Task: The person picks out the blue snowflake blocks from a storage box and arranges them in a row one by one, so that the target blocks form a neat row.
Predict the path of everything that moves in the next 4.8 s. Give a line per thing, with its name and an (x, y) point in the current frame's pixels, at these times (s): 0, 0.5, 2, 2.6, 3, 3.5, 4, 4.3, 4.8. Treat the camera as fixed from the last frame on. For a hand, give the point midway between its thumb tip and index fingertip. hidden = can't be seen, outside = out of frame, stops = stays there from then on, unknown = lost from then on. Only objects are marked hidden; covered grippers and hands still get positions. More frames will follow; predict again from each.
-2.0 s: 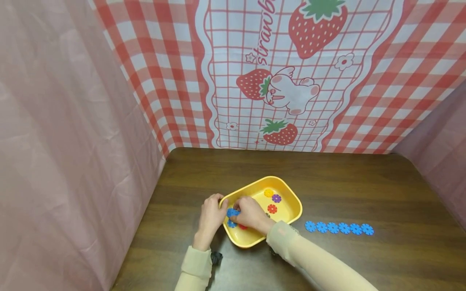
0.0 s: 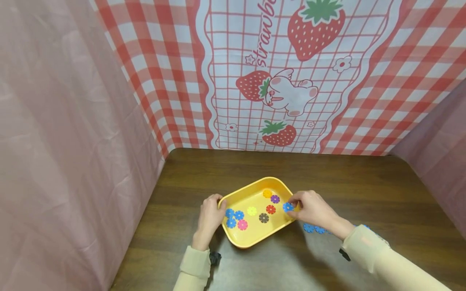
blue snowflake block: (288, 208) (306, 208) (364, 224) (377, 226) (378, 228) stops
right hand: (291, 209) (309, 210) (365, 225) (378, 227) (380, 229) (379, 230) (379, 225) (372, 221) (348, 213)

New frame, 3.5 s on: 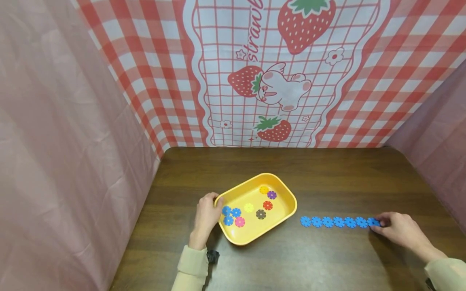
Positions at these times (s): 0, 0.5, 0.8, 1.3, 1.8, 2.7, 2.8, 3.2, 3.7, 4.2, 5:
right hand: (375, 223) (375, 218) (368, 214) (344, 207) (319, 202) (279, 193) (277, 193) (266, 196) (251, 202) (241, 207) (239, 212)

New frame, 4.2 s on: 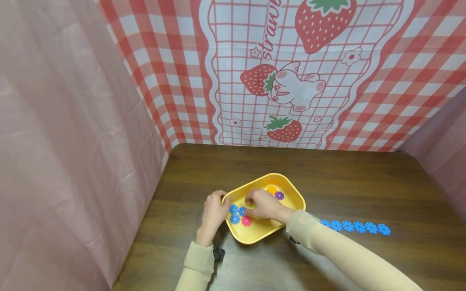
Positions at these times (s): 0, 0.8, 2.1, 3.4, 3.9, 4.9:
blue snowflake block: (242, 211) (243, 211) (246, 206) (272, 196) (290, 195) (337, 199)
right hand: (249, 207) (246, 211) (250, 209) (274, 198) (292, 196) (338, 200)

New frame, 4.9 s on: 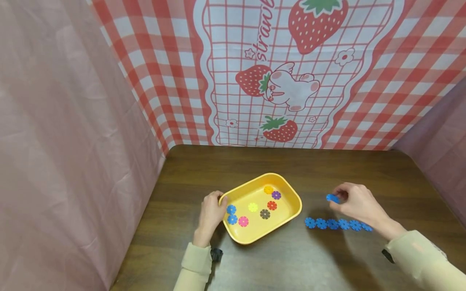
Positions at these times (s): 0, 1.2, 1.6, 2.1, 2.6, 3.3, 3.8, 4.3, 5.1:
blue snowflake block: (333, 198) (375, 212) (385, 217) (390, 222) (391, 224) (391, 225) hidden hidden (390, 227)
right hand: (334, 199) (374, 213) (385, 218) (392, 223) (392, 224) (393, 223) (366, 211) (328, 200) (289, 196)

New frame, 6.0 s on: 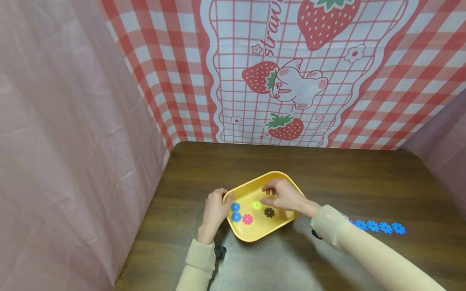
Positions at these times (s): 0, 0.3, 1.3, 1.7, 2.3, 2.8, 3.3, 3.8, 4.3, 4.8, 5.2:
blue snowflake block: (237, 217) (237, 217) (237, 217) (237, 217) (238, 211) (248, 206) (267, 201) (289, 198) (319, 199) (343, 202) (357, 207)
right hand: (266, 196) (258, 201) (238, 217) (238, 217) (240, 212) (250, 207) (269, 203) (289, 201) (319, 202) (342, 203) (357, 207)

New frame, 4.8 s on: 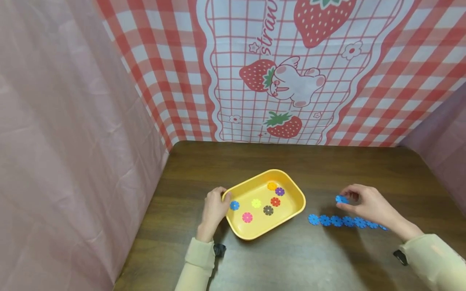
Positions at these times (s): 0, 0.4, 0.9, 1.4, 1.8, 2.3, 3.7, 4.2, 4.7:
blue snowflake block: (341, 200) (355, 204) (368, 208) (386, 215) (401, 221) (409, 224) hidden hidden (411, 226)
right hand: (341, 200) (355, 205) (367, 209) (384, 215) (399, 220) (408, 223) (395, 212) (365, 203) (331, 195)

